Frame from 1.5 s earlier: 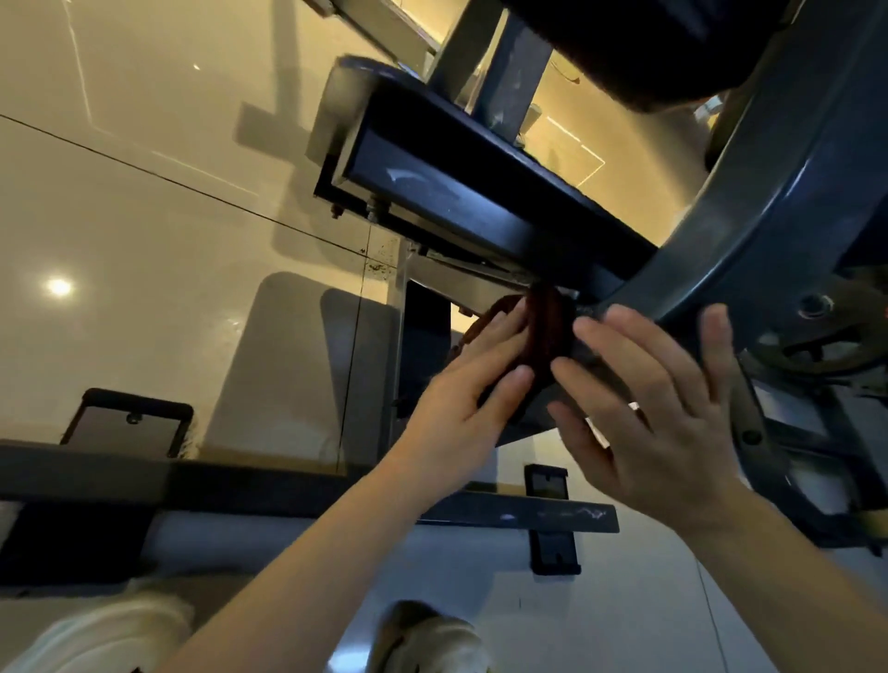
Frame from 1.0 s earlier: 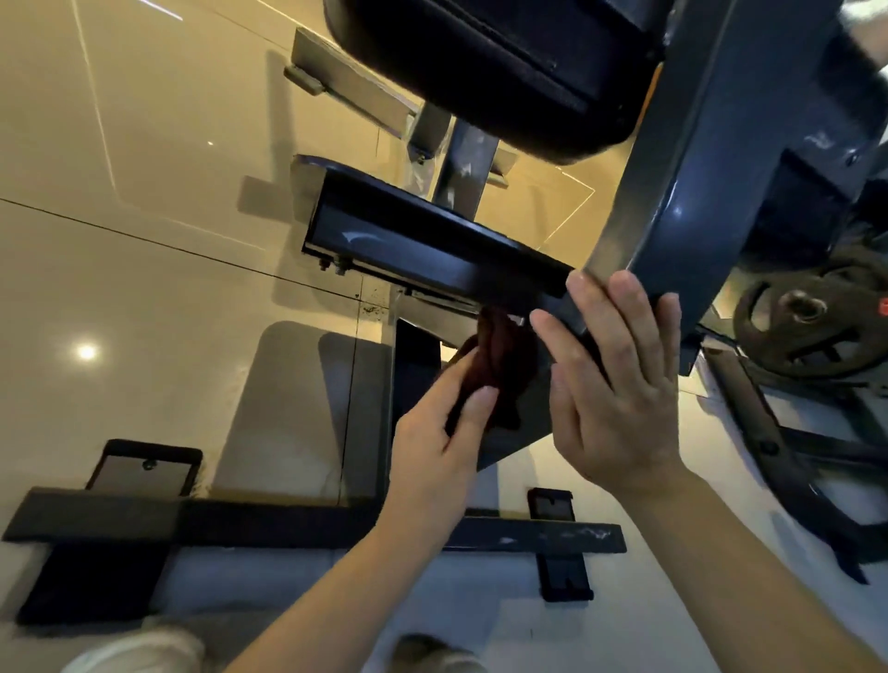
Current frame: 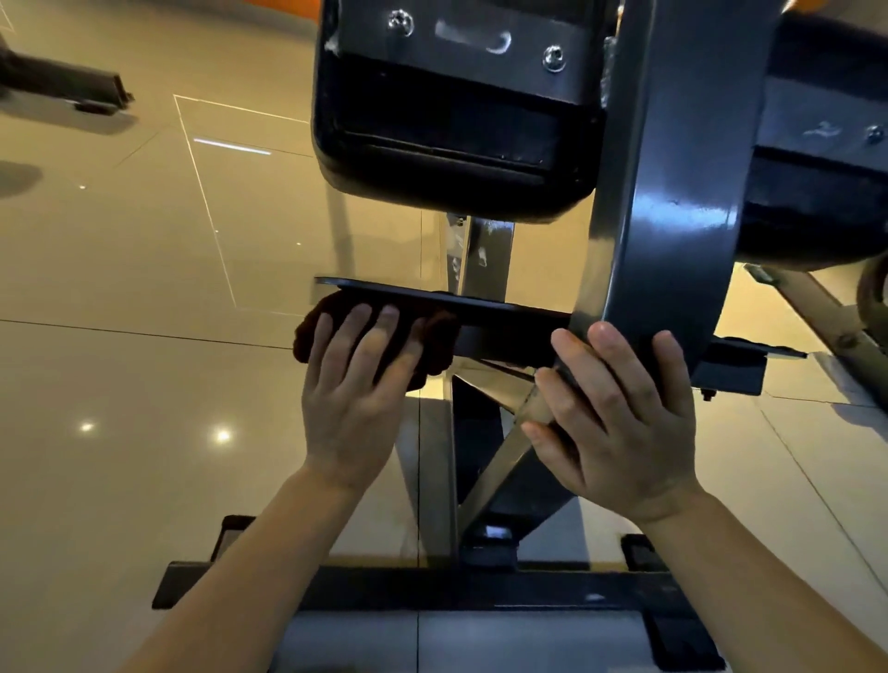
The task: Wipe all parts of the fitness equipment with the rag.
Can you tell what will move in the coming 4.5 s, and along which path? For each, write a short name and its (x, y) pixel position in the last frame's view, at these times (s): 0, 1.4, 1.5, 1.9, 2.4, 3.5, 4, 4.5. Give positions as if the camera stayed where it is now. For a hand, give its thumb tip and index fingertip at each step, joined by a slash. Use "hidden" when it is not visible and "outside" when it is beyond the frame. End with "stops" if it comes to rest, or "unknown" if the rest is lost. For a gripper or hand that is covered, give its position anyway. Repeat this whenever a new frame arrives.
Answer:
dark red rag: (377, 333) (398, 352) (393, 371) (519, 471) (481, 489) (468, 432) (475, 419) (476, 449)
left hand: (394, 347)/(404, 326) (439, 358)/(460, 348) (426, 380)/(439, 361) (538, 486)/(513, 426) (475, 501)/(468, 464) (468, 435)/(468, 419) (494, 429)/(487, 399) (473, 456)/(485, 438)
right hand: (525, 396)/(544, 350) (531, 394)/(548, 351) (532, 393)/(549, 350) (538, 394)/(549, 350) (536, 507)/(512, 465) (523, 487)/(493, 451) unknown

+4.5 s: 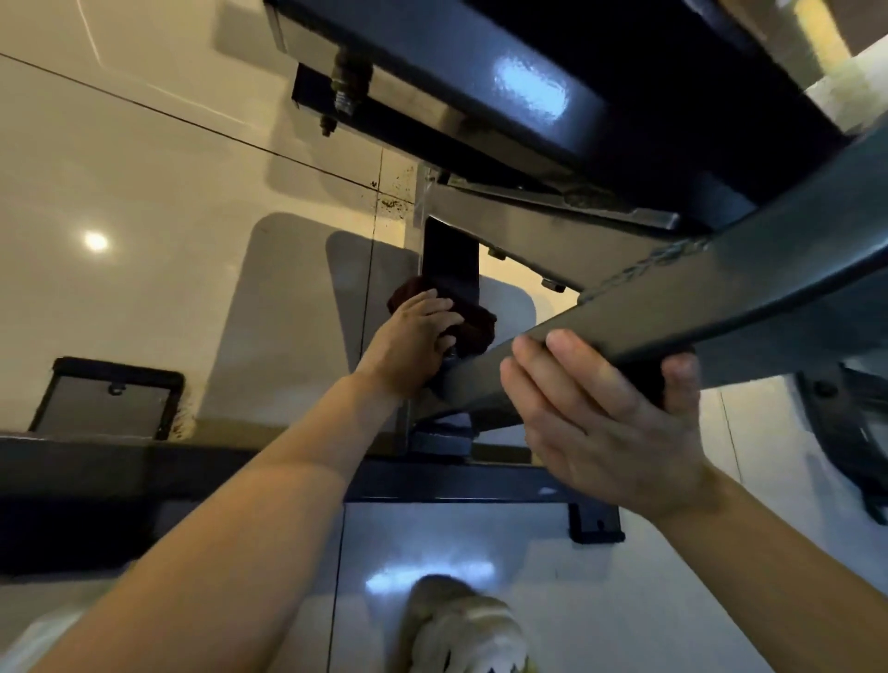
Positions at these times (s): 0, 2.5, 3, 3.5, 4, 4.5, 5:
dark red rag: (447, 319) hidden (431, 229) (452, 216) (612, 273) (483, 254) (432, 350)

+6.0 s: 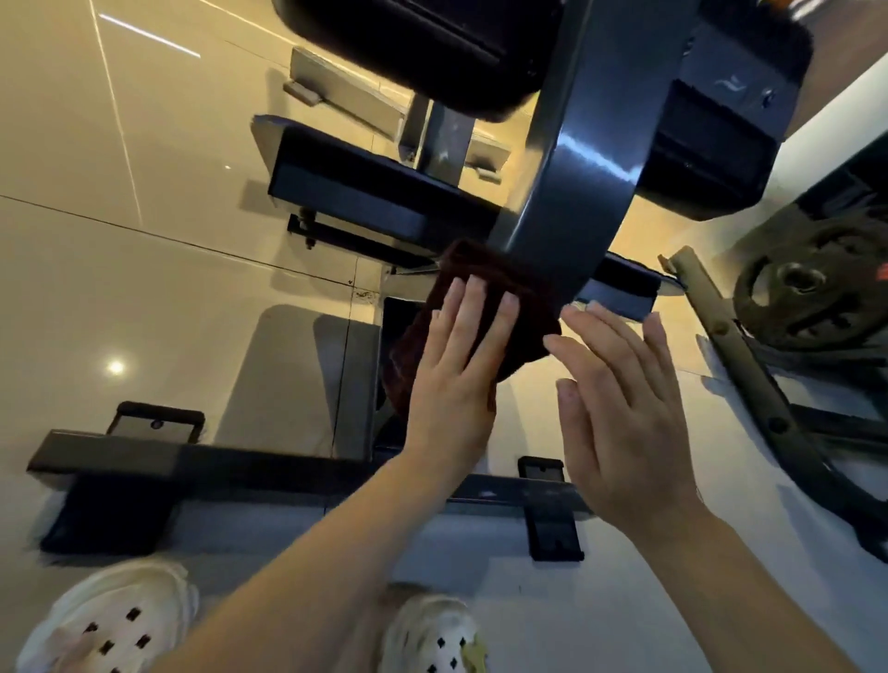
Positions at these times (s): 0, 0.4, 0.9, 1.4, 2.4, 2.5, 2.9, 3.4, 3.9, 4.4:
dark red rag: (475, 326) (444, 342) (498, 256) (306, 141) (351, 163) (365, 184) outside (545, 23) outside outside
left hand: (497, 356)/(502, 290) (441, 394)/(456, 328) (476, 332)/(519, 280) (311, 178)/(292, 123) (339, 196)/(375, 130) (323, 155)/(381, 86) unknown
right hand: (568, 364)/(553, 328) (562, 362)/(554, 326) (556, 265)/(547, 214) (491, 217)/(504, 166) (487, 221)/(502, 162) (478, 227)/(496, 171) unknown

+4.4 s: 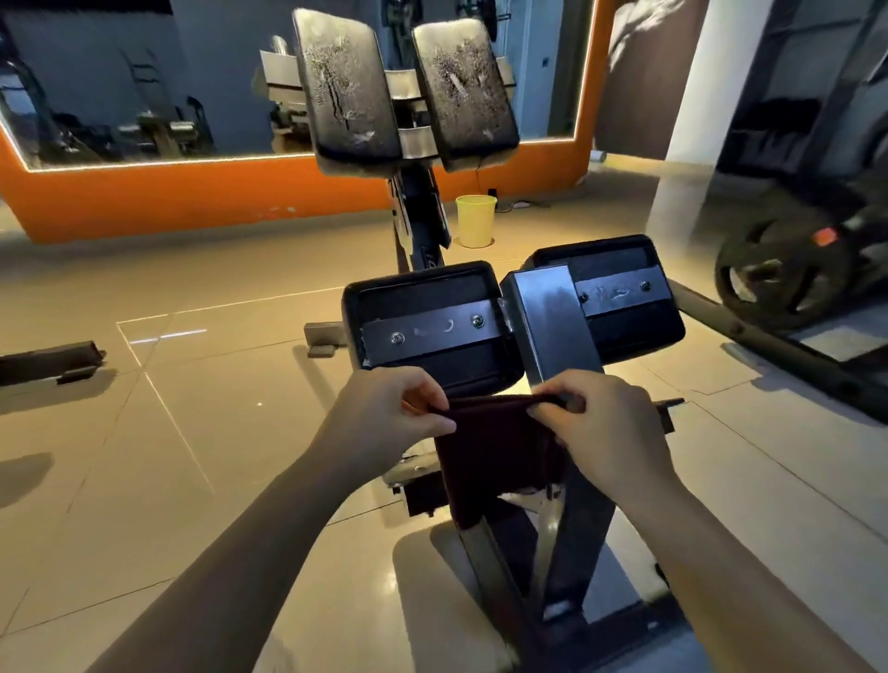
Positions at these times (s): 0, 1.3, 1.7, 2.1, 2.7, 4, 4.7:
dark red rag: (497, 451) (418, 390) (478, 362) (399, 393) (400, 344) (417, 312) (366, 289)
left hand: (463, 420)/(455, 408) (356, 351)/(371, 314) (343, 359)/(365, 314) (338, 348)/(351, 299) (327, 341)/(341, 289) (313, 312)/(309, 263) (303, 289)/(311, 253)
right hand: (533, 398)/(529, 391) (387, 389)/(402, 360) (464, 367)/(488, 338) (370, 399)/(384, 364) (364, 342)/(393, 306) (381, 309)/(396, 285) (319, 302)/(331, 272)

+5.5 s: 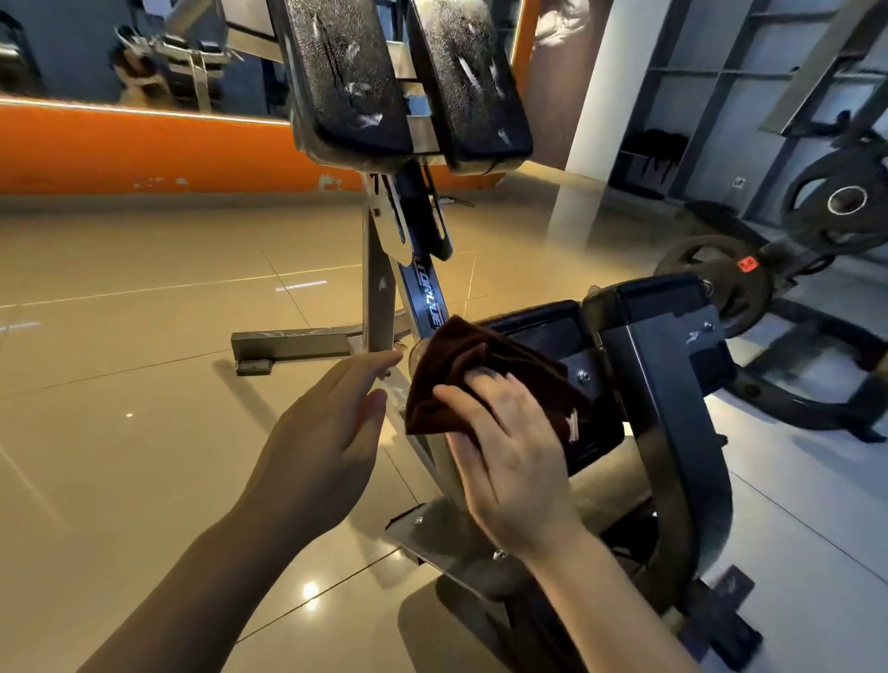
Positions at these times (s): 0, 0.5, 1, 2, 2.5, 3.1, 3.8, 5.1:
dark red rag: (486, 382) (519, 365) (563, 342) (549, 488) outside (448, 587) (326, 521) (444, 466)
left hand: (387, 384)/(402, 342) (388, 405)/(404, 356) (438, 421)/(455, 351) (430, 469)/(450, 414) (478, 572)/(493, 550) (464, 514)/(476, 508) (349, 468)/(372, 448) (379, 350)/(418, 330)
right hand: (451, 420)/(439, 386) (494, 388)/(485, 368) (555, 360)/(550, 338) (510, 519)/(524, 466) outside/(514, 560) (462, 547)/(493, 463) (411, 513)/(418, 502) (425, 474)/(443, 427)

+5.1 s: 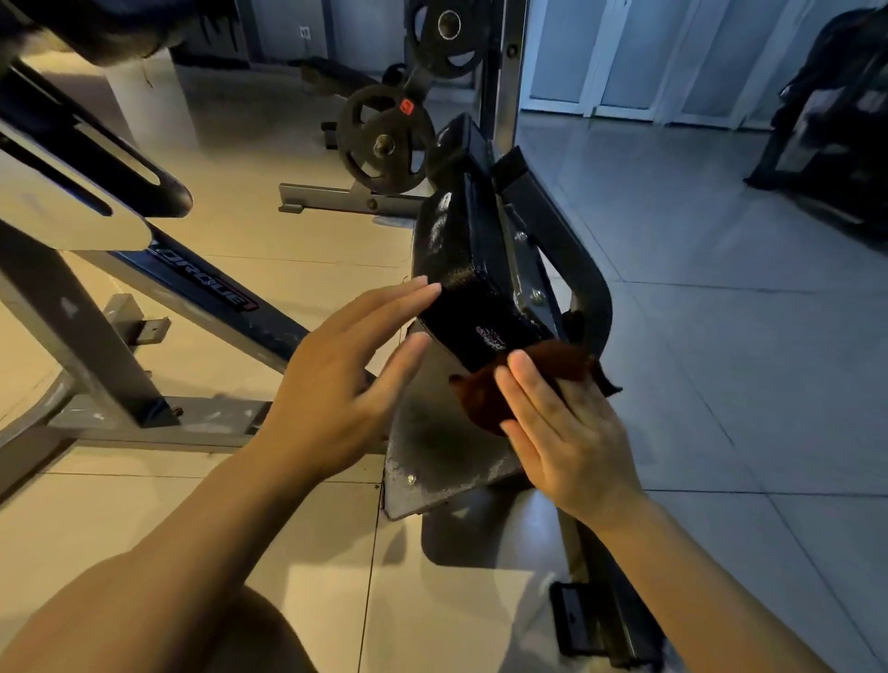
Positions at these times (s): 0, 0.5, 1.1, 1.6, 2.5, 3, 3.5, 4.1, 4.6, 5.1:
dark red rag: (530, 386) (530, 401) (530, 397) (501, 363) (504, 383) (436, 459) (431, 526) (379, 417) (275, 381) (216, 500)
left hand: (426, 332)/(444, 276) (402, 329)/(430, 260) (388, 316)/(429, 269) (395, 304)/(415, 268) (453, 390)/(449, 373) (437, 378)/(449, 363) (314, 444)/(354, 386) (319, 359)/(296, 340) (247, 287)/(239, 289) (229, 443)/(210, 365)
right hand: (501, 412)/(505, 357) (523, 416)/(516, 374) (517, 410)/(509, 369) (488, 394)/(469, 354) (481, 425)/(490, 349) (491, 436)/(501, 385) (488, 420)/(480, 414) (400, 372)/(382, 356) (326, 337)/(301, 300) (388, 250)/(348, 254)

